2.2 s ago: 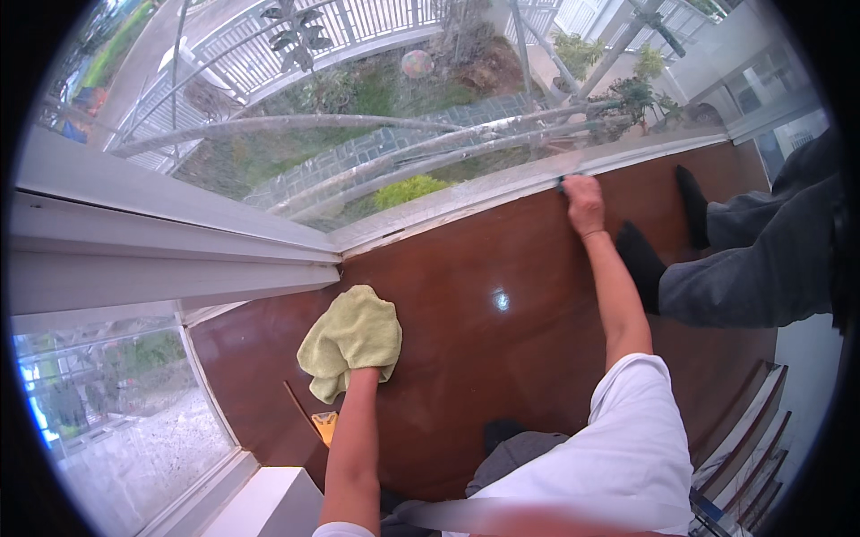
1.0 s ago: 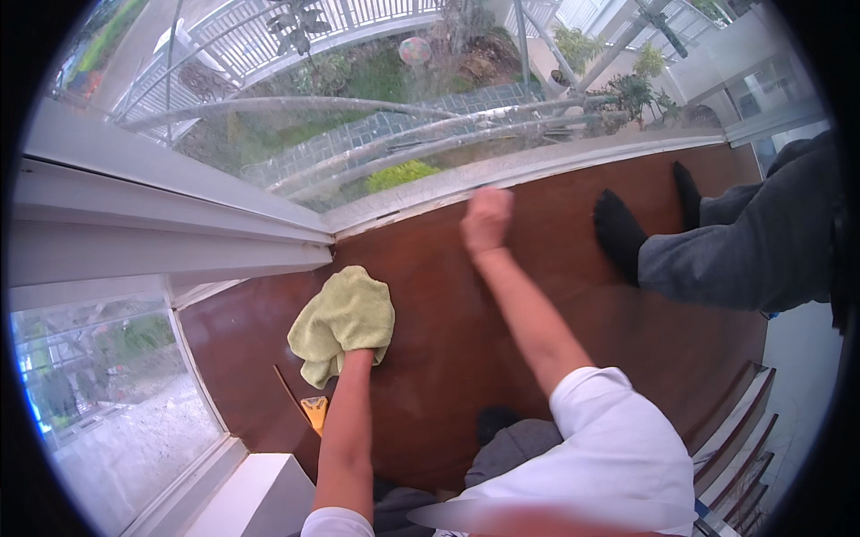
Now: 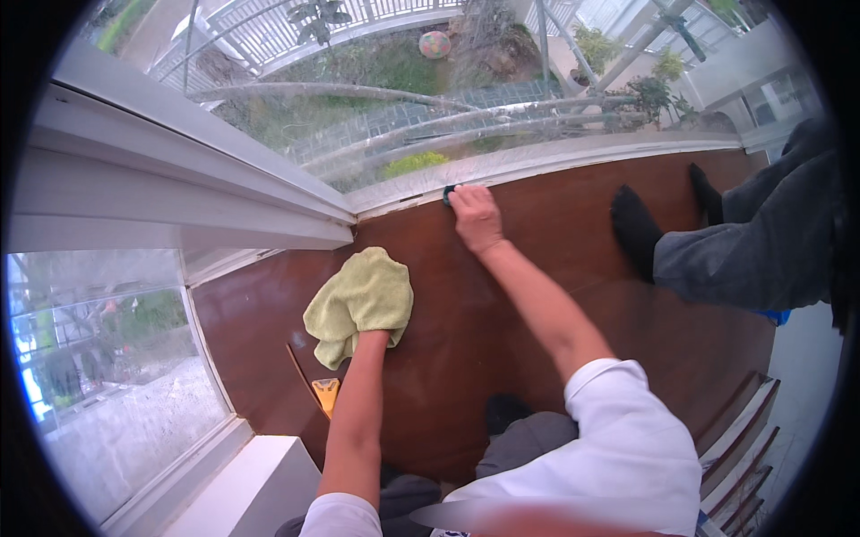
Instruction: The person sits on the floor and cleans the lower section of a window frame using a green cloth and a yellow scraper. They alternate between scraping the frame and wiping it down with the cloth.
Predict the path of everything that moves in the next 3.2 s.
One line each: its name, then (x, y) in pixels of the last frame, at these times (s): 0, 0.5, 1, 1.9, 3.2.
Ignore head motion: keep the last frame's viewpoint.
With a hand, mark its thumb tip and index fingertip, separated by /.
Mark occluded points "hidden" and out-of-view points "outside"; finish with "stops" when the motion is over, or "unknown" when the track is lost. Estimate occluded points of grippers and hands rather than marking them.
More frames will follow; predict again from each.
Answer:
light green cloth: (359, 302) (360, 302) (358, 296) (459, 292) (399, 270)
dark teal scouring pad: (449, 195) (456, 196) (466, 219) (466, 346) (337, 362)
left hand: (395, 272)/(387, 273) (395, 272)/(386, 273) (391, 260)/(385, 259) (447, 311)/(442, 280) (325, 355)/(321, 342)
right hand: (464, 205)/(459, 198) (471, 203)/(462, 196) (477, 224)/(472, 219) (451, 310)/(453, 277) (415, 252)/(405, 232)

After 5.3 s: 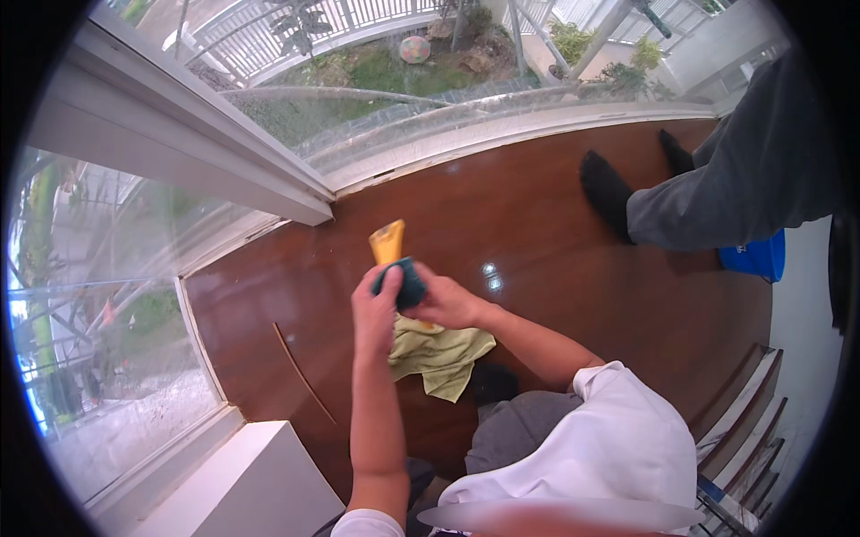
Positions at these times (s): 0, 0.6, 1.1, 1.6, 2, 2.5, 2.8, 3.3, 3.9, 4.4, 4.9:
dark teal scouring pad: (402, 283) (412, 282) (412, 282) (412, 282) (412, 282) (412, 282) (412, 282) (412, 282) (412, 282) (420, 268) (511, 168)
yellow scraper: (391, 255) (555, 162) (554, 154) (556, 153) (556, 149) (555, 149) (555, 148) (574, 166) (549, 162) (334, 275) (304, 318)
left hand: (382, 279)/(388, 275) (388, 265)/(376, 256) (332, 277)/(325, 267) (332, 278)/(325, 268) (333, 278)/(326, 268) (334, 278)/(326, 268) (333, 277)/(325, 267) (333, 277)/(325, 267) (334, 278)/(326, 268) (338, 266)/(349, 267) (296, 298)/(270, 303)
right hand: (407, 309)/(401, 264) (553, 173)/(547, 171) (558, 161)/(565, 147) (560, 160)/(566, 147) (560, 157)/(566, 144) (560, 156)/(565, 143) (561, 155)/(566, 142) (572, 160)/(572, 161) (550, 151)/(540, 159) (364, 275)/(362, 259) (513, 173)/(514, 164)

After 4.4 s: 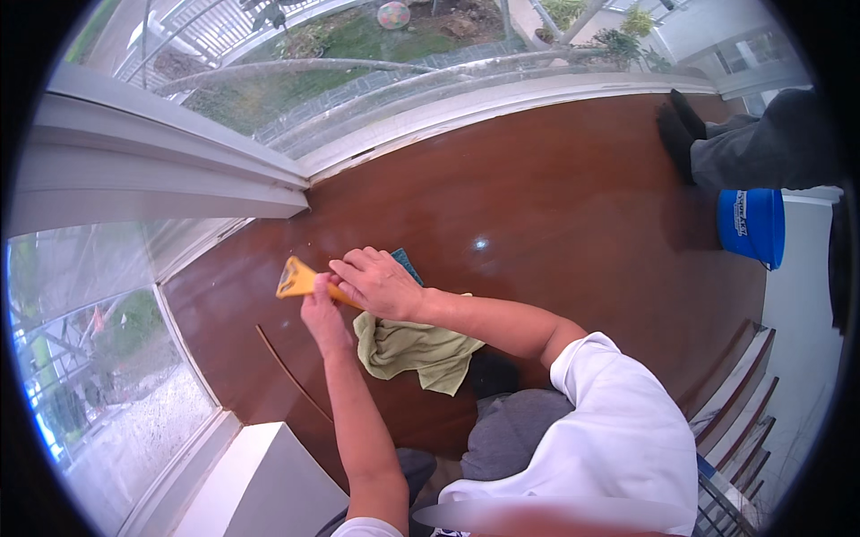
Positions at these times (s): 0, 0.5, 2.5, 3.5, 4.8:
dark teal scouring pad: (404, 264) (496, 147) hidden hidden hidden
yellow scraper: (313, 285) (288, 330) stops
left hand: (315, 277)/(328, 275) (275, 314)/(250, 322) unknown
right hand: (344, 286)/(340, 268) (501, 155)/(502, 146) (537, 122)/(533, 111) (544, 119)/(540, 114) (543, 115)/(537, 108)

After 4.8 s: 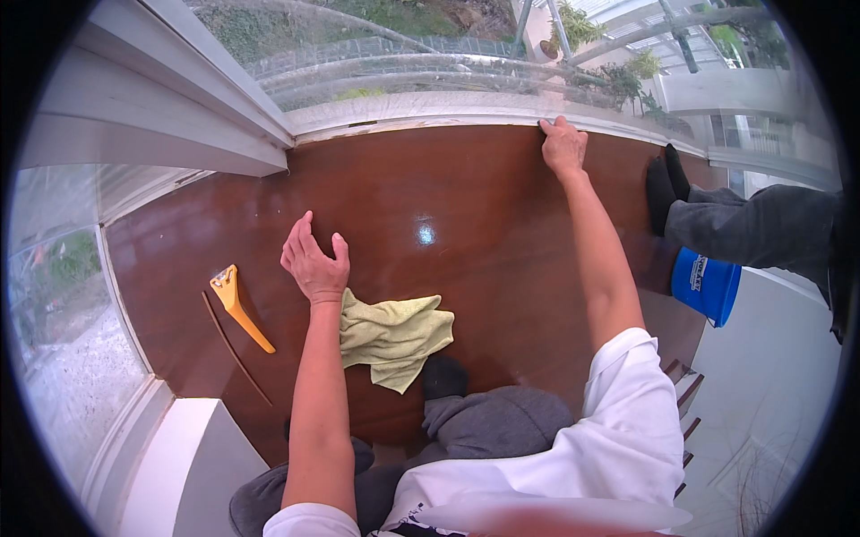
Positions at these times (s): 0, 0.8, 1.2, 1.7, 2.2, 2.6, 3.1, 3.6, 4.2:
dark teal scouring pad: hidden hidden hidden (562, 130) (525, 159) (486, 190) (425, 240) (417, 238) (407, 237)
yellow scraper: (238, 307) (238, 307) (238, 307) (238, 307) (238, 307) (238, 307) (233, 301) (402, 216) (565, 142)
left hand: (334, 236)/(308, 212) (335, 238)/(307, 214) (334, 237)/(306, 214) (335, 237)/(307, 212) (335, 238)/(307, 213) (336, 238)/(308, 212) (249, 306)/(217, 301) (416, 252)/(396, 228) (363, 240)/(347, 218)
right hand: (547, 134)/(542, 125) (555, 139)/(550, 133) (558, 139)/(549, 129) (563, 138)/(555, 134) (528, 135)/(523, 130) (477, 133)/(468, 125) (429, 244)/(421, 226) (392, 233)/(406, 190) (560, 140)/(574, 135)

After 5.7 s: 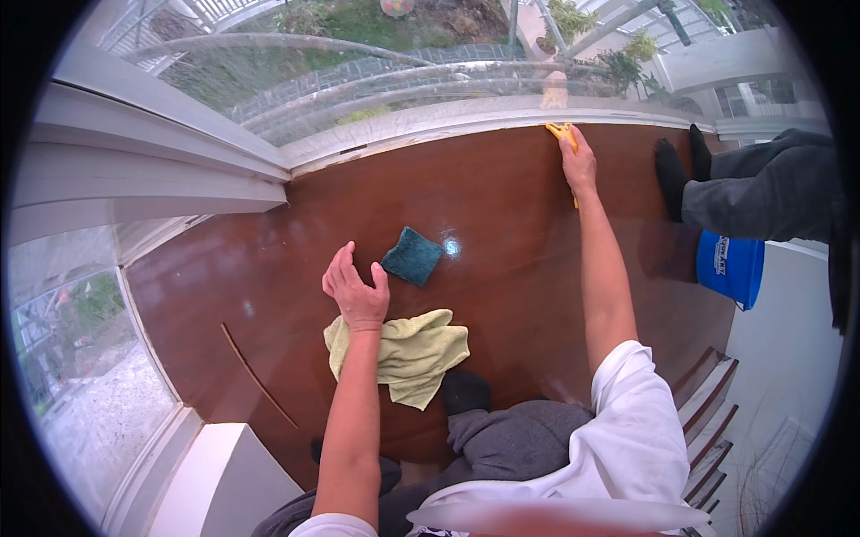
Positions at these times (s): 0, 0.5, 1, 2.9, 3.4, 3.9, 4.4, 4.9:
yellow scraper: (568, 140) (567, 138) (564, 138) (554, 135) (551, 133) (548, 131) (444, 204) (292, 377)
right hand: (563, 138)/(573, 126) (563, 137)/(572, 126) (561, 136)/(571, 126) (549, 133)/(560, 122) (547, 131)/(558, 121) (545, 131)/(557, 122) (435, 201)/(449, 181) (375, 377)/(361, 365)

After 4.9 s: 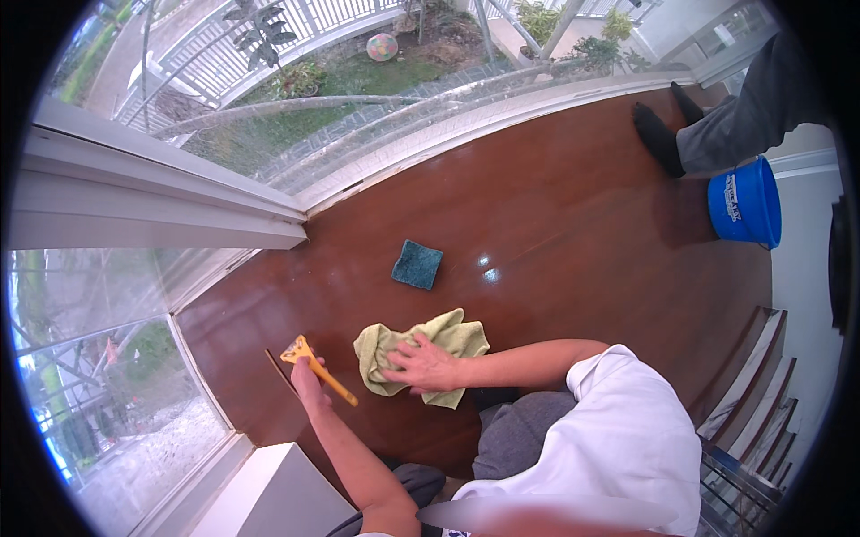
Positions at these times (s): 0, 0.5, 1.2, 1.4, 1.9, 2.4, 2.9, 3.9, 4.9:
light green cloth: (421, 356) (572, 198) (397, 244) (404, 271) (618, 202) (379, 362) stops
dark teal scouring pad: (417, 264) (417, 264) (308, 302) (283, 315) (285, 327) (371, 256) (456, 224) (521, 132) (537, 128)
yellow scraper: (316, 368) (320, 348) stops
left hand: (302, 356)/(310, 349) (317, 336)/(286, 328) (316, 316)/(304, 313) (282, 332)/(272, 328) (282, 346)/(275, 343) (366, 275)/(357, 266) (451, 240)/(440, 225) (410, 270)/(399, 252) (413, 276)/(393, 255)
right hand: (405, 382)/(390, 371) (614, 171)/(597, 158) (400, 228)/(396, 226) (418, 246)/(403, 243) (598, 182)/(615, 172) (416, 287)/(394, 288) (469, 228)/(462, 211) (529, 133)/(524, 126) (547, 124)/(545, 124)

